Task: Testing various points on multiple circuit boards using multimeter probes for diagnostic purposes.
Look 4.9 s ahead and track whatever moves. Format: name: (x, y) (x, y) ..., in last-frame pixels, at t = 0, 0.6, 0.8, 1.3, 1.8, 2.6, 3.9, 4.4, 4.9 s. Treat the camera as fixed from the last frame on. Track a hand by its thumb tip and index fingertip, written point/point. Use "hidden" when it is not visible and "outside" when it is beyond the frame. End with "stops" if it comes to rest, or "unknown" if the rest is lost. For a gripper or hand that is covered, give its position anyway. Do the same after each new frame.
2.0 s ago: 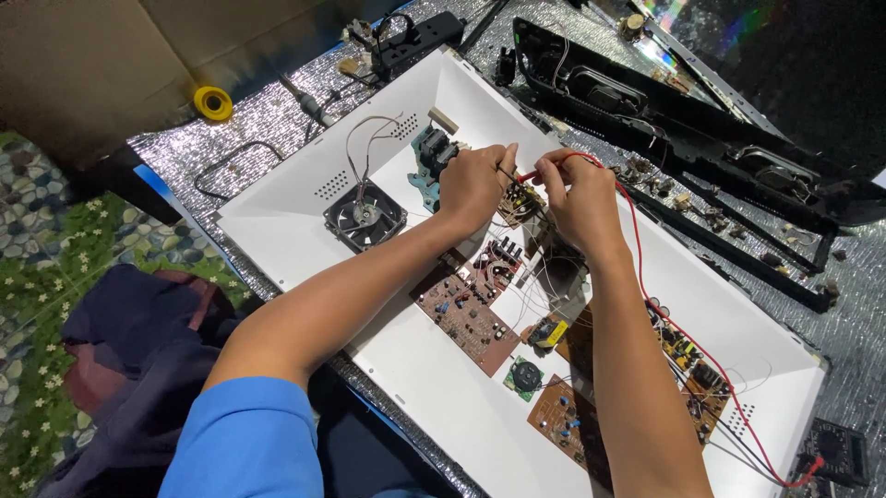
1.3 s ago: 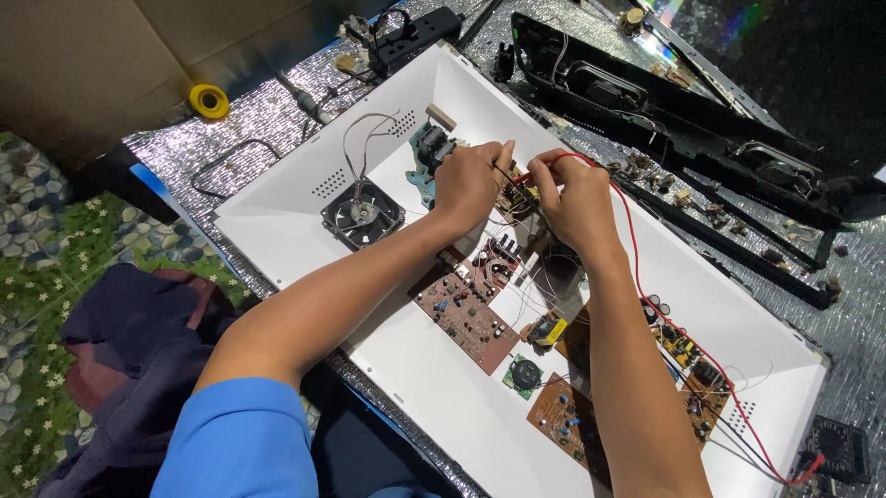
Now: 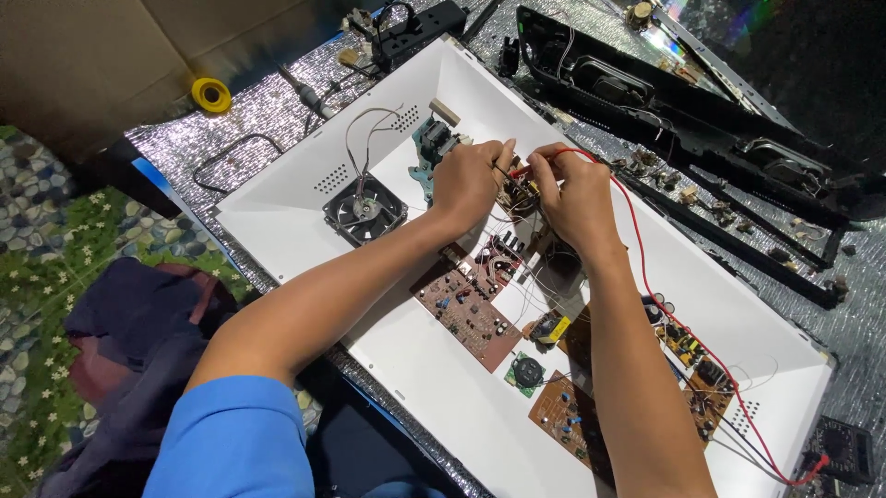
right hand: (532, 157)/(530, 166) (527, 158)/(524, 165) (526, 160)/(524, 165) (525, 158)/(523, 163) (525, 157)/(522, 163) (524, 153)/(522, 158) (531, 156)/(527, 163) (538, 172)/(534, 177) (534, 176)/(531, 177)

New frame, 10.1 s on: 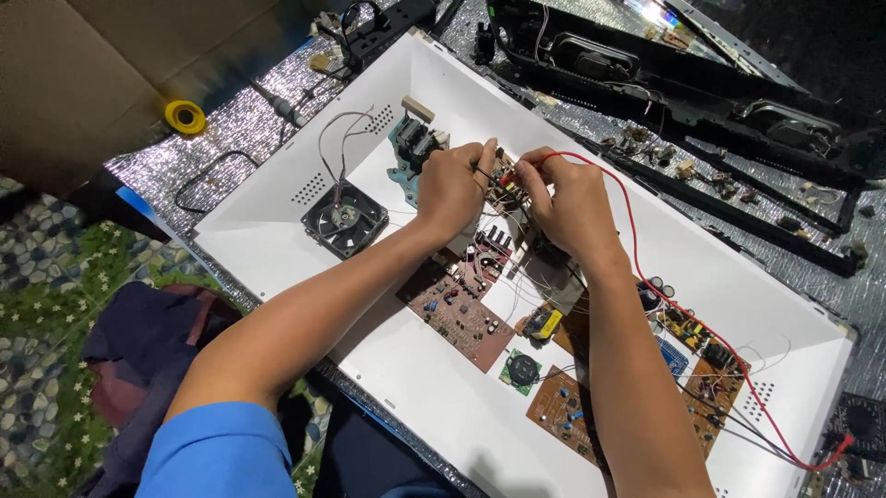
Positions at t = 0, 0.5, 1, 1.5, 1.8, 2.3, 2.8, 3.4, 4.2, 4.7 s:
black multimeter probe: (478, 169) (478, 168) (477, 169) (480, 169) (480, 168) (483, 168) (486, 165) (485, 163) (492, 156) (492, 156)

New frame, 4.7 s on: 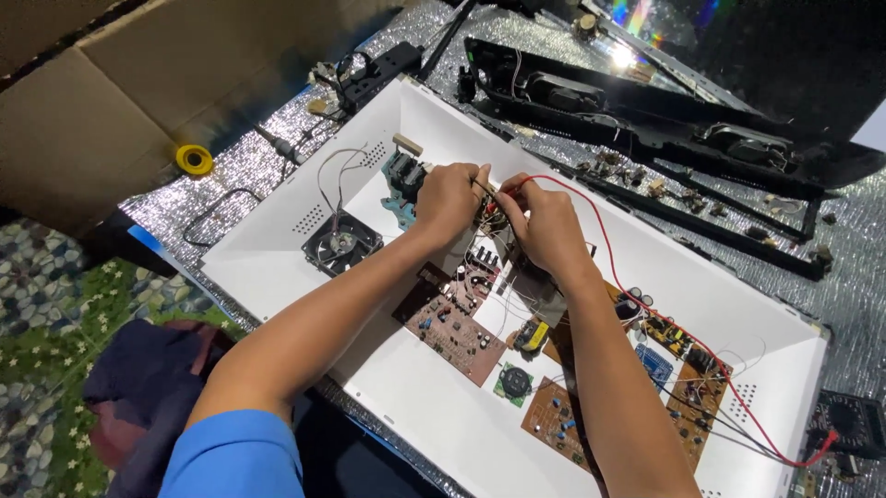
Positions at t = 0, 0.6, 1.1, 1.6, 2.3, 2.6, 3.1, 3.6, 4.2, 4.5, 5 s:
red multimeter probe: (496, 198) (495, 199) (495, 202) (495, 198) (497, 197) (496, 199) (496, 198) (494, 199) (518, 194) stops
right hand: (498, 197)/(502, 196) (498, 196)/(503, 195) (497, 195)/(503, 196) (497, 195)/(504, 197) (498, 197)/(501, 195) (498, 196)/(501, 194) (496, 194)/(500, 196) (491, 198)/(499, 203) (514, 185)/(520, 189) (523, 184)/(527, 188) (525, 187)/(528, 190)

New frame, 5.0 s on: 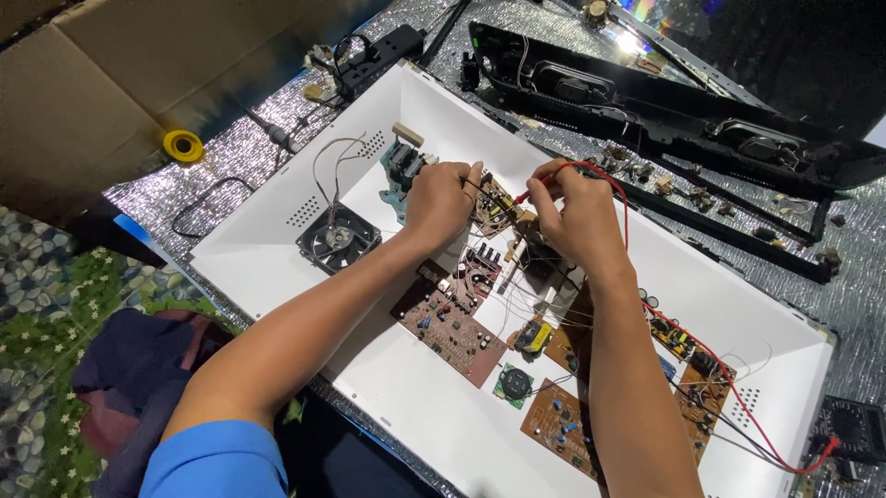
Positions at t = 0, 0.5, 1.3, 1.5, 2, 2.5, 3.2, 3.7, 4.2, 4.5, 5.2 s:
red multimeter probe: (526, 195) (526, 189) (524, 188) (524, 188) (521, 187) (508, 193) stops
right hand: (530, 184)/(533, 187) (529, 181)/(532, 183) (530, 179)/(532, 181) (530, 179)/(533, 182) (522, 180)/(528, 185) (509, 189)/(515, 189) stops

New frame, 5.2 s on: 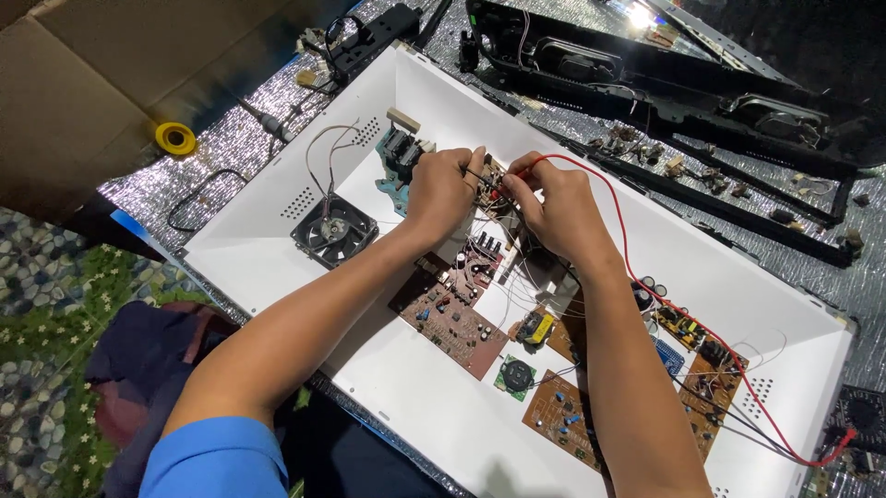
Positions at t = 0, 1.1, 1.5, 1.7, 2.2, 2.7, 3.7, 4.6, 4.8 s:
red multimeter probe: (503, 185) (526, 183) (537, 180) (531, 184) (530, 180) (513, 185) (510, 185) (508, 186) (516, 187)
right hand: (506, 180)/(508, 178) (531, 174)/(531, 174) (542, 170)/(544, 171) (535, 173)/(536, 173) (534, 169)/(535, 169) (513, 182)/(514, 177) (513, 182)/(513, 178) (507, 181)/(507, 179) (523, 177)/(524, 173)

